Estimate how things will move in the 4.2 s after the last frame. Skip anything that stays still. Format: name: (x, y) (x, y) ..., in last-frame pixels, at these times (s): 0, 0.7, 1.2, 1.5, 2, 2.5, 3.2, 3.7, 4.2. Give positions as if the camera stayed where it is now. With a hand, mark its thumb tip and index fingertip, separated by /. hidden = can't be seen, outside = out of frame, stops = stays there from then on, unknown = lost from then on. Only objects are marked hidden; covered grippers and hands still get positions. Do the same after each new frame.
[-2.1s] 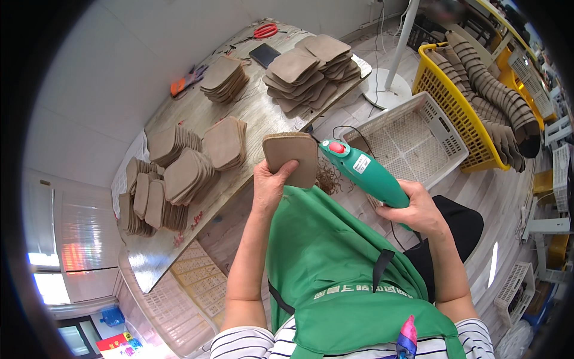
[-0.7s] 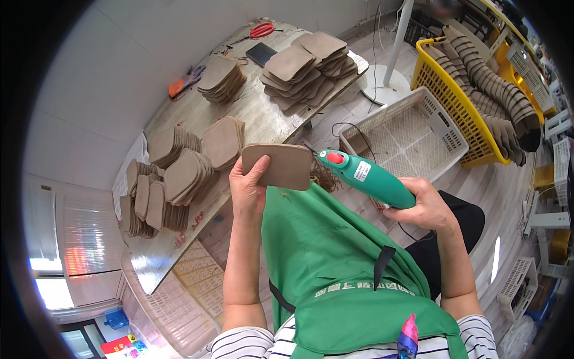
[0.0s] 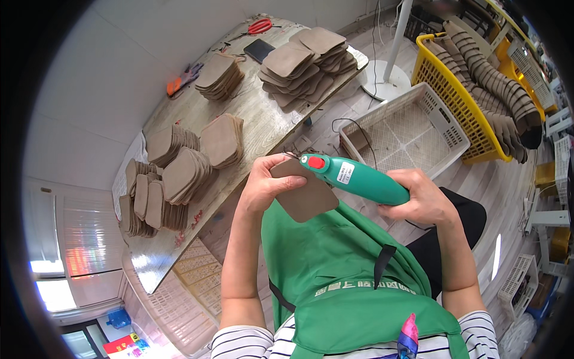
green electric scissors: (357, 178) (374, 162) (364, 164) (357, 171) (353, 177) (353, 181) stops
brown fabric pad: (303, 191) (216, 69) stops
brown fabric pad: hidden hidden (228, 138) (225, 135) (234, 140) (230, 138) (217, 136) (220, 132) (258, 139)
left hand: (302, 182)/(302, 167) (239, 88)/(218, 84) (220, 133)/(203, 134) (234, 135)/(209, 137) (228, 141)/(209, 143) (242, 142)/(212, 141) (209, 135)/(205, 135) (210, 134)/(198, 132) (248, 137)/(255, 136)
right hand: (383, 210)/(383, 194) (383, 197)/(389, 190) (373, 201)/(380, 193) (367, 207)/(373, 198) (365, 213)/(372, 202) (364, 215)/(371, 204) (363, 217)/(370, 206) stops

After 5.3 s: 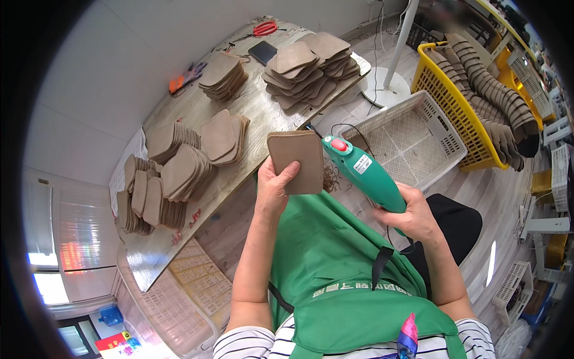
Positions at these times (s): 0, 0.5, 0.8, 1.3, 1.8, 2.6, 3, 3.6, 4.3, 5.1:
green electric scissors: (368, 173) (374, 179) (373, 182) (363, 174) (371, 183) (358, 185) (378, 158) (359, 175) (345, 183) (364, 171)
brown fabric pad: (297, 162) (286, 165) (288, 169) (304, 185) (275, 170) (304, 195) (294, 155) (268, 118) stops
brown fabric pad: (217, 135) (217, 135) (217, 135) (217, 135) (217, 135) (217, 135) (217, 135) (221, 129) (264, 141) (286, 158)
left hand: (297, 163)/(295, 148) (281, 169)/(282, 146) (284, 172)/(285, 149) (291, 188)/(294, 174) (264, 162)/(261, 155) (301, 186)/(299, 179) (287, 147)/(290, 133) (227, 132)/(206, 129) (252, 142)/(257, 132) (284, 157)/(283, 144)
right hand: (376, 216)/(376, 201) (394, 215)/(394, 198) (395, 216)/(395, 200) (385, 211)/(386, 196) (390, 219)/(390, 202) (384, 218)/(387, 201) (392, 196)/(395, 189) (373, 209)/(379, 199) (357, 220)/(358, 206) (376, 209)/(377, 195)

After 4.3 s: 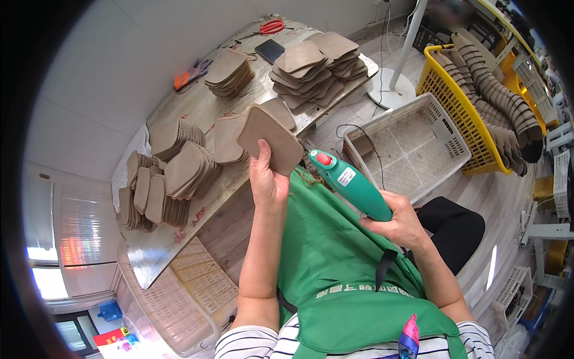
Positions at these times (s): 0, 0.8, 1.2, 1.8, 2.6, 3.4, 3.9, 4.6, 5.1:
green electric scissors: (352, 185) (372, 173) (374, 179) (380, 176) (376, 185) (362, 186) (377, 168) (367, 179) (364, 181)
brown fabric pad: (271, 140) (293, 159) (301, 174) (282, 171) (282, 173) (319, 202) (274, 114) stops
left hand: (259, 141)/(264, 131) (291, 157)/(290, 144) (297, 172)/(299, 157) (270, 160)/(267, 155) (273, 158)/(269, 152) (319, 191)/(318, 182) (254, 97)/(240, 81) (238, 141)/(216, 129) (236, 137)/(216, 133)
right hand: (363, 223)/(364, 208) (383, 212)/(384, 197) (398, 212)/(399, 198) (397, 213)/(399, 200) (397, 219)/(399, 204) (392, 216)/(396, 200) (393, 203)/(397, 196) (380, 213)/(385, 201) (376, 216)/(383, 206)

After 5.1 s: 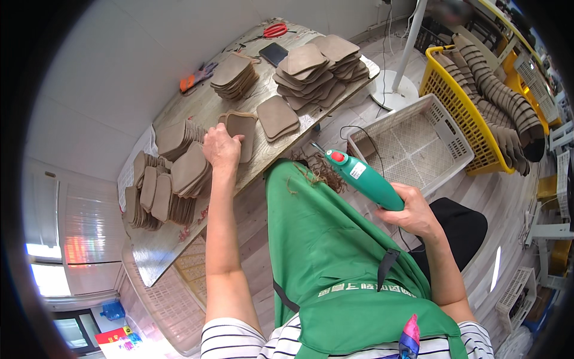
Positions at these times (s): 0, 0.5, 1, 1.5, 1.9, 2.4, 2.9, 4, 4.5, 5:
green electric scissors: (365, 180) (358, 180) (361, 178) (371, 171) (377, 179) (378, 167) (375, 184) (367, 171) (374, 175) (377, 172)
brown fabric pad: (239, 136) (268, 136) (291, 146) (301, 160) (300, 170) (307, 171) (283, 164) (309, 187) (273, 108) (273, 108)
left hand: (240, 137)/(221, 134) (262, 133)/(262, 128) (292, 145)/(290, 135) (306, 162)/(304, 151) (302, 177)/(303, 161) (298, 177)/(295, 166) (267, 154)/(265, 148) (311, 174)/(308, 158) (241, 129)/(223, 123) (236, 120)/(222, 124)
right hand: (377, 214)/(384, 204) (368, 219)/(371, 207) (370, 216)/(372, 206) (381, 211)/(383, 198) (402, 210)/(400, 195) (395, 204)/(398, 192) (390, 221)/(391, 206) (387, 206)/(390, 193) (386, 209)/(390, 199) (386, 209)/(391, 199)

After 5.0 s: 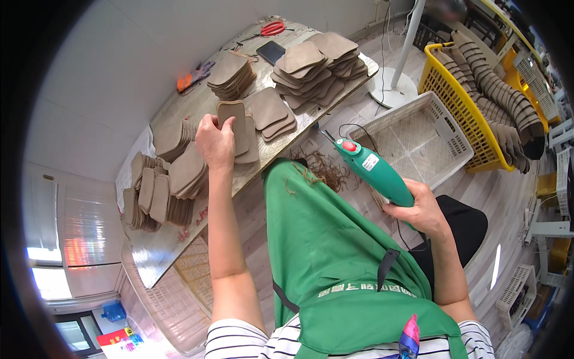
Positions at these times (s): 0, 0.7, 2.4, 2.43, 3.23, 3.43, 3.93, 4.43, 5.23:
green electric scissors: (377, 171) (364, 174) (385, 171) (386, 172) (383, 181) (383, 183) (372, 178) (373, 178) (386, 168)
brown fabric pad: (233, 127) (280, 127) (314, 169) (312, 169) (299, 168) (299, 169) (315, 179) (325, 182) (276, 103)
left hand: (232, 120)/(218, 123) (261, 124)/(265, 139) (307, 170)/(302, 163) (305, 167)/(300, 162) (291, 154)/(286, 151) (289, 152)/(287, 149) (305, 162)/(303, 152) (317, 165)/(316, 159) (249, 125)/(226, 115)
right hand: (385, 208)/(391, 198) (373, 215)/(375, 203) (402, 207)/(403, 192) (403, 208)/(404, 193) (404, 214)/(406, 200) (406, 213)/(408, 200) (398, 210)/(398, 195) (397, 210)/(399, 196) (399, 204)/(401, 195)

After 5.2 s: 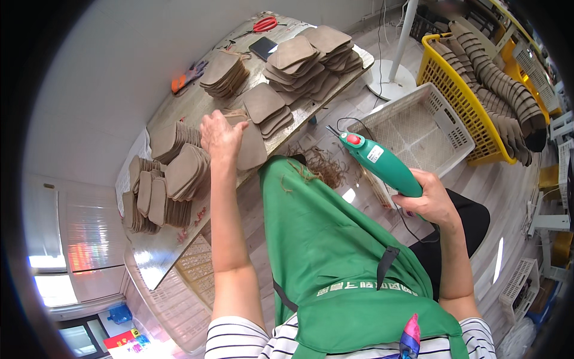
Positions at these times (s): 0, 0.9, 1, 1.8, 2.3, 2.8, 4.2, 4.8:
green electric scissors: (381, 163) (361, 178) (361, 177) (375, 171) (372, 178) (380, 157) (374, 179) (367, 186)
brown fabric pad: (247, 145) (268, 138) (274, 140) (292, 162) (296, 176) (292, 166) (282, 172) (285, 179)
left hand: (240, 125)/(216, 116) (256, 141)/(259, 130) (264, 143)/(266, 131) (288, 158)/(289, 144) (291, 174)/(295, 158) (286, 167)/(283, 162) (269, 164)/(269, 159) (278, 166)/(271, 154)
right hand: (396, 201)/(398, 191) (375, 217)/(377, 200) (376, 216)/(376, 200) (394, 208)/(395, 193) (400, 209)/(401, 193) (398, 199)/(399, 186) (396, 215)/(398, 198) (393, 218)/(395, 202)

